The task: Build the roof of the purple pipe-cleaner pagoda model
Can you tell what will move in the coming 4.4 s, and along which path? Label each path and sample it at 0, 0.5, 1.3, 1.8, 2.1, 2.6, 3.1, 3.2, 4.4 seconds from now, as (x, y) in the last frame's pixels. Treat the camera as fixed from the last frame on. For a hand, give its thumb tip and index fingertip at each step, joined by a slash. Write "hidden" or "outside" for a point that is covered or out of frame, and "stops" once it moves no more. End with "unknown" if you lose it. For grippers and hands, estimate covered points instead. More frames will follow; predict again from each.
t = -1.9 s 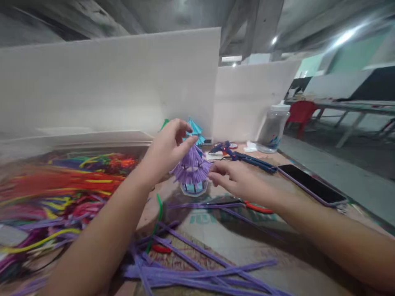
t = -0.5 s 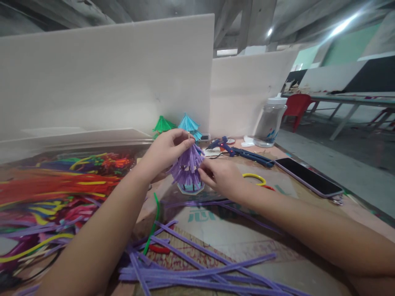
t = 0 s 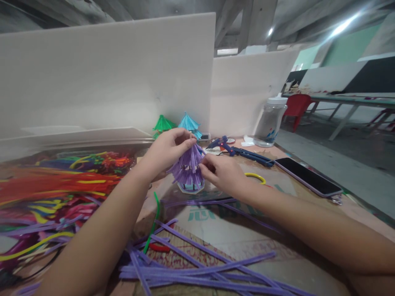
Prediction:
left hand: (198, 141)/(195, 143) (198, 141)/(195, 144) (195, 140)/(195, 142) (199, 141)/(198, 142) (200, 141)/(199, 142) (199, 140)/(199, 140) (208, 142)/(204, 158) (208, 140)/(204, 157) (194, 135)/(194, 139)
right hand: (201, 167)/(203, 170) (200, 165)/(203, 170) (204, 160)/(202, 154) (201, 168)/(198, 163) (203, 168)/(201, 168) (205, 176)/(199, 175) (212, 157)/(204, 157) (210, 156)/(203, 156) (223, 155)/(223, 144)

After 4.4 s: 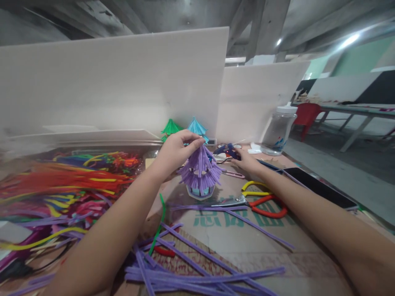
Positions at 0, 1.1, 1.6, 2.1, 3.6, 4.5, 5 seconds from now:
purple pipe-cleaner pagoda: (201, 171) (193, 170) stops
blue hot glue gun: (230, 151) (238, 142) (233, 160) (231, 166) (225, 176) (226, 175) (227, 172)
left hand: (205, 140)/(204, 144) (196, 139)/(193, 143) stops
right hand: (229, 161)/(230, 150) (228, 155)/(229, 154) (223, 173)/(225, 165) (219, 175)/(228, 169) (233, 170)/(232, 172) (230, 173)/(230, 170) (218, 178)/(230, 172)

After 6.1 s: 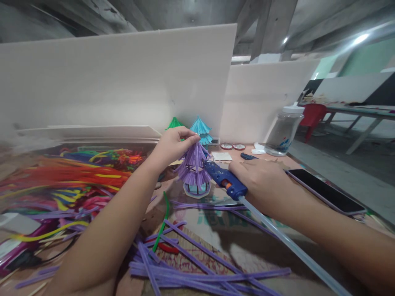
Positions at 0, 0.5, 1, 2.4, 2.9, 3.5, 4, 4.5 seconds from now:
blue hot glue gun: (226, 180) (233, 170) (237, 160) (236, 160) (236, 160) (236, 163) (237, 165) (237, 166)
right hand: (244, 173)/(235, 177) (226, 176)/(234, 171) (226, 172)/(230, 163) (223, 169)/(230, 158) (225, 170)/(229, 160) (224, 172)/(230, 161) (225, 174)/(231, 163) (226, 176)/(232, 166)

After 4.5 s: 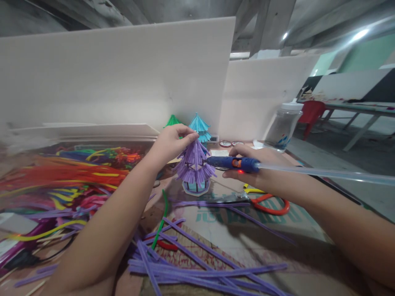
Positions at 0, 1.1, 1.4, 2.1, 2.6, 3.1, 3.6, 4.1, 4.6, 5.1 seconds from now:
blue hot glue gun: (235, 164) (233, 165) (243, 138) (227, 146) stops
short purple pipe-cleaner piece: hidden hidden hidden (185, 118) (210, 139) (211, 150) (212, 155) (210, 156) (210, 157) hidden
left hand: (198, 135)/(196, 139) (198, 135)/(196, 139) (199, 135)/(196, 139) (185, 121)/(184, 115) (201, 138)/(207, 138) (205, 146)/(209, 147) (208, 153)/(213, 153) (206, 155)/(213, 156) (205, 156)/(213, 157) (203, 134)/(200, 127)
right hand: (224, 173)/(230, 163) (223, 175)/(229, 165) (234, 147)/(238, 143) (228, 152)/(229, 149) (238, 147)/(240, 154) (216, 152)/(217, 165) (214, 161)/(214, 166) (214, 163)/(211, 167) (215, 164)/(211, 167) (213, 166)/(214, 170)

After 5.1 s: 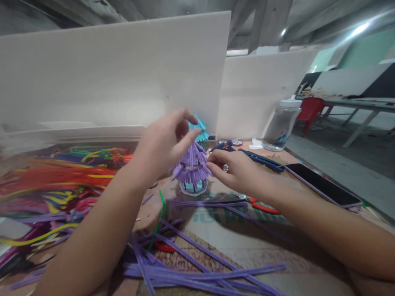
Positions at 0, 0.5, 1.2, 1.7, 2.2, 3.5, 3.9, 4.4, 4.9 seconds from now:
left hand: (198, 133)/(195, 125) (189, 128)/(187, 125) (192, 131)/(191, 135) stops
right hand: (209, 165)/(210, 170) (205, 173)/(207, 176) (203, 170)/(206, 175) (203, 172)/(206, 177) (202, 170)/(205, 175) (198, 167)/(199, 156) (198, 167)/(196, 154) (197, 169)/(201, 159) (197, 166)/(204, 159)

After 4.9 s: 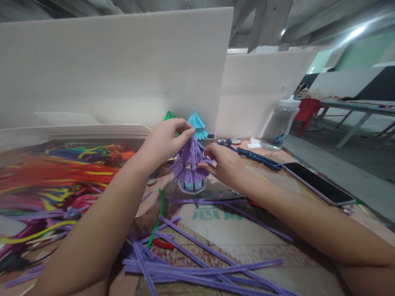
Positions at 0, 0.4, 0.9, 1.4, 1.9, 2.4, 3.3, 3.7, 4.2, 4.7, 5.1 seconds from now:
purple pipe-cleaner pagoda: (192, 164) (192, 164) (193, 164) (195, 163) (196, 163) (201, 163) (201, 168) (200, 168) (199, 164) (196, 166) (198, 168)
left hand: (193, 130)/(192, 135) (193, 130)/(192, 134) (194, 130)/(193, 134) (193, 128)/(190, 120) (198, 164)/(199, 145) (198, 166)/(199, 148) (200, 165)/(205, 157) (200, 163)/(202, 159) (186, 145)/(192, 139) (185, 162)/(186, 162) (183, 171)/(186, 160)
right hand: (197, 163)/(205, 157) (197, 163)/(202, 154) (197, 165)/(204, 155) (207, 178)/(210, 175) (207, 195)/(205, 193) (216, 175)/(213, 179) (212, 169)/(207, 168) (211, 172)/(207, 169) (217, 162)/(208, 161) (213, 177)/(211, 154) (208, 187)/(204, 172)

